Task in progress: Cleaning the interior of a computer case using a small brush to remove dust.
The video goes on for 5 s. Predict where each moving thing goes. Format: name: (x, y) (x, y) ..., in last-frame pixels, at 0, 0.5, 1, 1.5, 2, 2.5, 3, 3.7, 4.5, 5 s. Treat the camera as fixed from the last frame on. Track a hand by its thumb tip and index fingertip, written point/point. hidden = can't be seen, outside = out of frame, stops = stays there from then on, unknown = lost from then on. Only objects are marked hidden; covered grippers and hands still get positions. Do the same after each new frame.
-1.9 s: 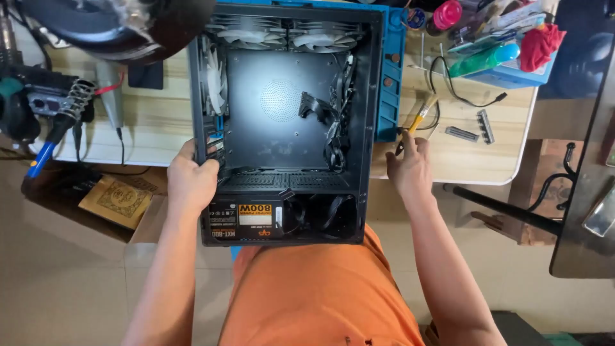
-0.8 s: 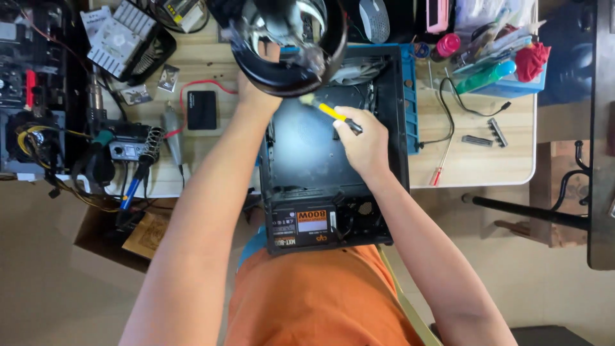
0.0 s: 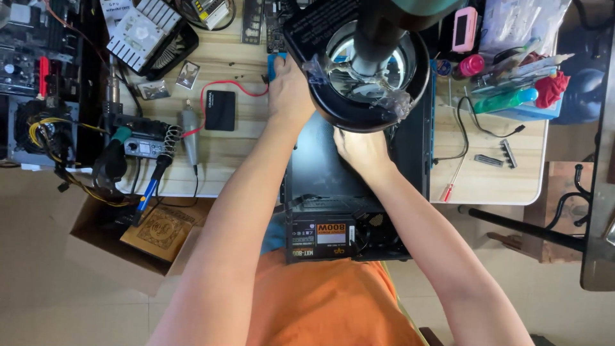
small yellow-handled brush: (345, 112) (345, 103) (340, 103) (350, 112) (358, 120) (364, 125) (355, 134) (344, 95) (351, 130) (342, 129)
left hand: (315, 73)/(306, 43) (319, 74)/(304, 50) (320, 77)/(305, 54) (313, 77)/(295, 57) (314, 75)/(289, 67) (313, 77)/(286, 67) (313, 79)/(285, 67) (315, 76)/(293, 55) (316, 83)/(299, 57) (308, 85)/(297, 58)
right hand: (329, 132)/(326, 116) (339, 125)/(340, 111) (349, 113)/(338, 108) (355, 98)/(342, 95) (370, 117)/(358, 107) (345, 116)/(340, 119) (350, 135)/(349, 124) (347, 118)/(352, 131) (344, 107)/(346, 110) (333, 118)/(338, 124)

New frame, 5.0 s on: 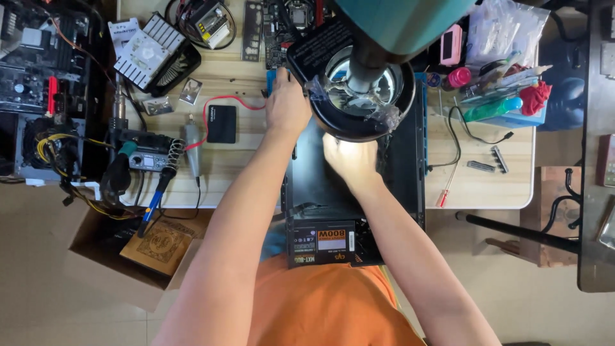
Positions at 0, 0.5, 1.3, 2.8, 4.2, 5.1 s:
small yellow-handled brush: (338, 140) (344, 144) hidden (343, 156) (344, 203) (341, 210)
open black computer case: (356, 165) (349, 170) (348, 172) (346, 170) (334, 166) (353, 172)
left hand: (305, 100)/(294, 76) (315, 97)/(283, 75) (314, 98)/(285, 80) (319, 97)/(285, 86) (293, 151)/(269, 134) (297, 158)/(281, 125)
right hand: (329, 130)/(335, 136) (338, 138)/(345, 150) (340, 129)/(344, 137) (337, 155)/(339, 153) (341, 215)/(336, 207) (338, 214)/(337, 207)

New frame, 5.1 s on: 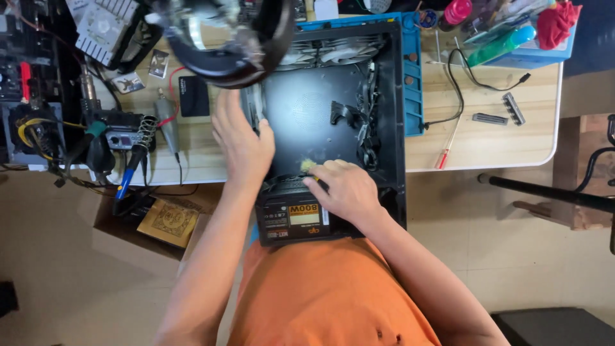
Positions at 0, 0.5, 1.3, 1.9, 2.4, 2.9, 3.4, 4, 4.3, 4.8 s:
small yellow-handled brush: (313, 176) (328, 186) (326, 175) (327, 180) (291, 102) (286, 107) (295, 95) (288, 87) (293, 85) (283, 82)
black power cable with connector: (344, 114) (357, 121) (350, 121) (356, 117) hidden hidden hidden hidden hidden hidden
left hand: (262, 123)/(233, 86) (362, 129)/(350, 104) (346, 131)/(344, 114) (266, 175)/(248, 163) (267, 164)/(240, 155) (248, 119)/(235, 104) (261, 121)/(241, 111) (259, 120)/(251, 121) (257, 117)/(249, 121) (256, 115)/(249, 121)
right hand: (308, 181)/(311, 174) (318, 190)/(322, 176) (318, 190)/(320, 174) (326, 190)/(322, 178) (297, 106)/(290, 102) (294, 102)/(286, 100) (300, 98)/(290, 92) (285, 94)/(280, 89) (291, 92)/(288, 88) (285, 92)/(276, 83)

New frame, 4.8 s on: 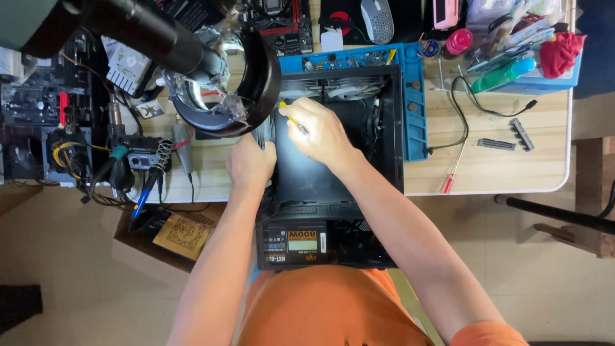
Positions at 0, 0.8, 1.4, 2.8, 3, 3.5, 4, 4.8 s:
small yellow-handled brush: (287, 113) (288, 126) (285, 119) (287, 124) (288, 114) (292, 107) (289, 123) (283, 123)
right hand: (290, 122)/(281, 114) (285, 130)/(280, 119) (275, 124)/(277, 122) (283, 120)/(283, 120) (282, 115)/(280, 110) (291, 112)/(286, 105) (286, 126)/(281, 119) (280, 126)/(278, 124)

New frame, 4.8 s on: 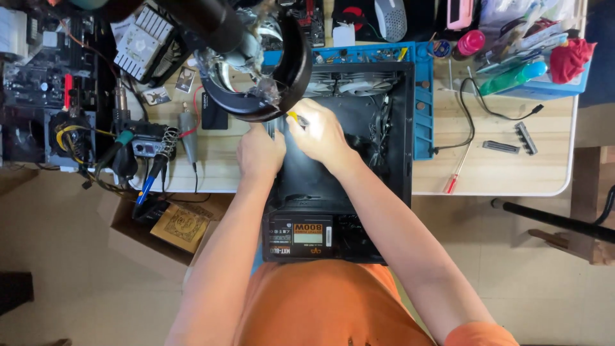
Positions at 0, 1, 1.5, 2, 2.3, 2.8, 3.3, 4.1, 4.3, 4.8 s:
small yellow-handled brush: (293, 115) (299, 120) (301, 118) (302, 120) (307, 119) (299, 117) (298, 118) (303, 119) (297, 114) (296, 114)
right hand: (290, 118)/(288, 116) (293, 122)/(288, 115) (296, 120)/(291, 112) (298, 122)/(293, 114) (306, 122)/(302, 115) (297, 120)/(293, 115) (298, 121)/(292, 116) (300, 122)/(293, 112) (295, 116)/(290, 104) (293, 118)/(287, 109)

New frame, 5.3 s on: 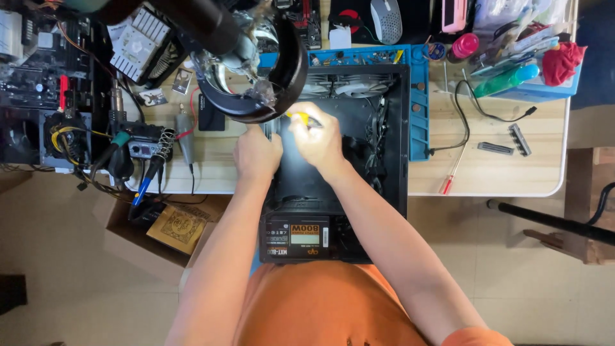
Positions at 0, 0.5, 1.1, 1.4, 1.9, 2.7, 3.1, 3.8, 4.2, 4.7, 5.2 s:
small yellow-handled brush: (300, 116) (287, 119) (294, 119) (302, 114) (294, 117) (309, 119) (296, 122) (304, 102) (297, 111) stops
right hand: (293, 119)/(288, 111) (280, 119)/(277, 115) (287, 119)/(281, 111) (295, 111)/(287, 104) (290, 120)/(284, 113) (300, 118)/(295, 112) (293, 127)/(290, 117) (297, 107)/(295, 102) (293, 115)/(289, 106) stops

